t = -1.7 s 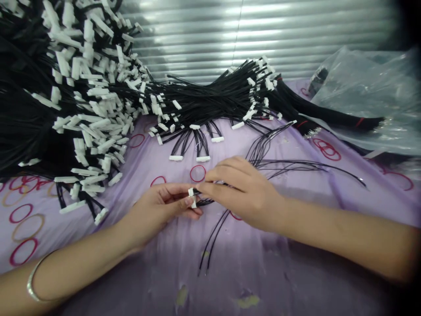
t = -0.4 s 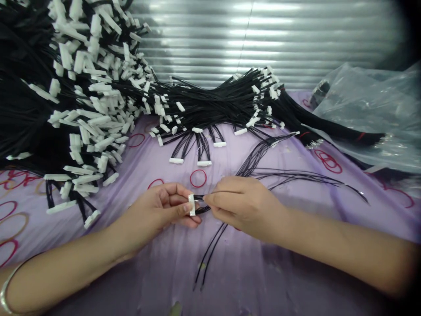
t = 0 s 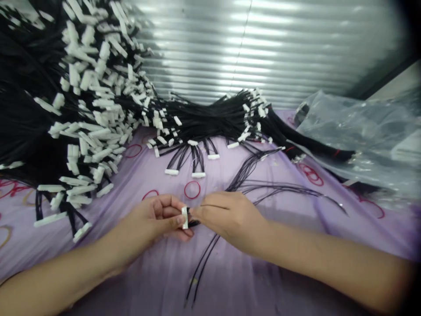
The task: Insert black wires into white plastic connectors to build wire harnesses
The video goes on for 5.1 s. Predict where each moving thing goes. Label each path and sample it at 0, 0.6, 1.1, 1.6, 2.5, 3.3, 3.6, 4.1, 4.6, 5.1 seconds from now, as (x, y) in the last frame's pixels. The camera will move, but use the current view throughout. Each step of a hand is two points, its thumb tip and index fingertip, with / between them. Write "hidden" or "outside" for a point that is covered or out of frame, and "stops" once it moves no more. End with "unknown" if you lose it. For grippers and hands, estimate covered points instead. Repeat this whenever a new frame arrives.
black wire harness with white connectors: (236, 183) (221, 171) (237, 178) (233, 179) (235, 181) (226, 190) (231, 185) (228, 179) stops
single black wire: hidden (279, 188) (275, 199) (264, 195) (256, 197) (251, 194) (254, 206) (255, 197) (254, 198) (255, 201)
left hand: (194, 220)/(189, 217) (178, 198)/(176, 191) (189, 211)/(188, 202) (191, 211)/(191, 205) (191, 214)/(189, 210) (190, 210)/(189, 202) (191, 210)/(189, 202) (191, 210)/(190, 206) (191, 212)/(190, 207) (193, 215)/(192, 209)
right hand: (204, 218)/(200, 219) (231, 200)/(228, 200) (215, 208)/(215, 214) (214, 204)/(214, 210) (208, 207)/(208, 212) (221, 212)/(205, 203) (204, 224)/(196, 215) (204, 206)/(203, 213) (204, 206)/(203, 212) (199, 208)/(199, 209)

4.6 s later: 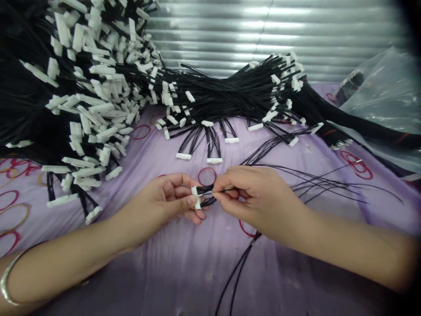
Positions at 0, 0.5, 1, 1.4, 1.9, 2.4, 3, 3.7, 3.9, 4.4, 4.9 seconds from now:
black wire harness with white connectors: (249, 162) (250, 163) (255, 167) (261, 158) (262, 159) (259, 164) (254, 177) (260, 160) stops
single black wire: hidden hidden (313, 202) (277, 195) (284, 187) (280, 196) hidden hidden hidden hidden hidden
pair of loose black wires: (260, 231) (260, 231) (260, 231) (260, 231) (260, 231) (260, 231) (269, 220) (283, 180) (283, 182) (280, 183) (280, 183)
left hand: (205, 199)/(203, 193) (207, 203)/(205, 195) (206, 197)/(203, 184) (204, 196)/(207, 189) (205, 200)/(211, 193) (206, 204)/(210, 198) (205, 201)/(207, 196) stops
right hand: (220, 192)/(219, 200) (214, 195)/(214, 196) (269, 220)/(266, 226) (238, 198)/(238, 203) (227, 191)/(225, 199) (220, 196)/(221, 202) (237, 283)/(245, 293) (226, 191)/(229, 200) (227, 191)/(228, 199) (226, 193)/(227, 202) (230, 192)/(230, 200)

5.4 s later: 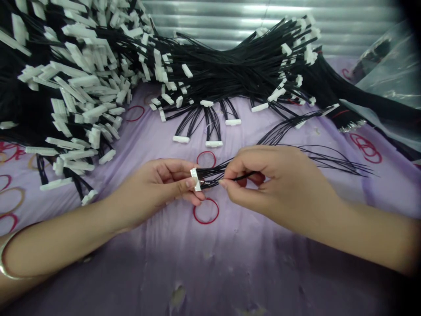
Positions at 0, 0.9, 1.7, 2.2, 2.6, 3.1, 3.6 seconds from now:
black wire harness with white connectors: (264, 141) (258, 145) (287, 143) (281, 168) (295, 151) (307, 153) (336, 174)
thick bundle of black wires with metal terminals: (368, 103) (368, 103) (368, 103) (368, 103) (347, 95) (363, 100) hidden
left hand: (203, 183)/(208, 180) (203, 189)/(210, 181) (206, 179)/(204, 182) (202, 177)/(201, 170) (191, 168)/(180, 151) (193, 165)/(181, 148) (190, 172)/(185, 141)
right hand: (232, 181)/(229, 188) (215, 183)/(217, 194) (301, 135)/(299, 129) (384, 125)/(397, 125) (309, 94)/(322, 92) (324, 84)/(333, 87) unknown

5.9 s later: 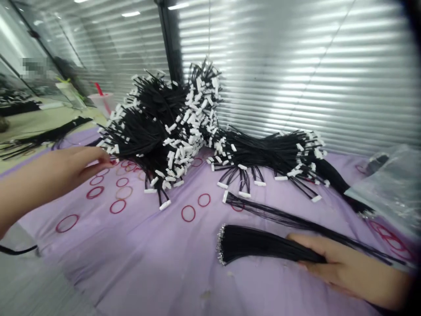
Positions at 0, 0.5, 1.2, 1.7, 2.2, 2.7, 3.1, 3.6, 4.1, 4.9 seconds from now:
black wire harness with white connectors: (306, 225) (306, 225) (292, 215) (302, 219) (318, 235) (320, 235) (322, 235) (318, 234) (316, 234) (320, 236)
thick bundle of black wires with metal terminals: (299, 252) (304, 255) (311, 258) (301, 258) (327, 291) stops
left hand: (113, 160)/(107, 164) (136, 166)/(134, 163) (237, 199)/(229, 190) (243, 191)/(242, 188) (258, 217)/(258, 212) (256, 234)/(251, 226) (255, 236)/(252, 228) (255, 237)/(251, 229) (252, 226)/(250, 214) (254, 231)/(255, 225)

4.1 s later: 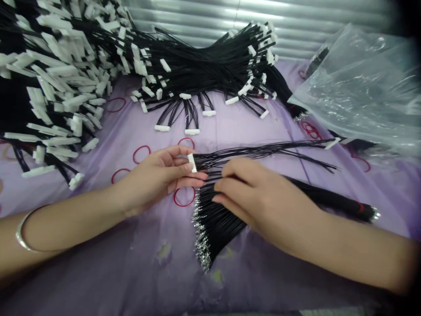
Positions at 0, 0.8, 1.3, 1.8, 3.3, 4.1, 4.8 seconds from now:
black wire harness with white connectors: (260, 151) (263, 152) (264, 154) (284, 148) (276, 160) (275, 161) (266, 161)
left hand: (198, 168)/(196, 155) (201, 172)/(202, 165) (204, 175)/(207, 170) (220, 161)/(246, 142) (207, 176)/(206, 179) (205, 176)/(206, 180) (203, 171)/(199, 171)
right hand: (218, 192)/(220, 193) (214, 171)/(216, 178) (207, 176)/(209, 183) (252, 149)/(248, 150) (221, 172)/(227, 182) (219, 175)/(220, 182) (221, 185)/(209, 184)

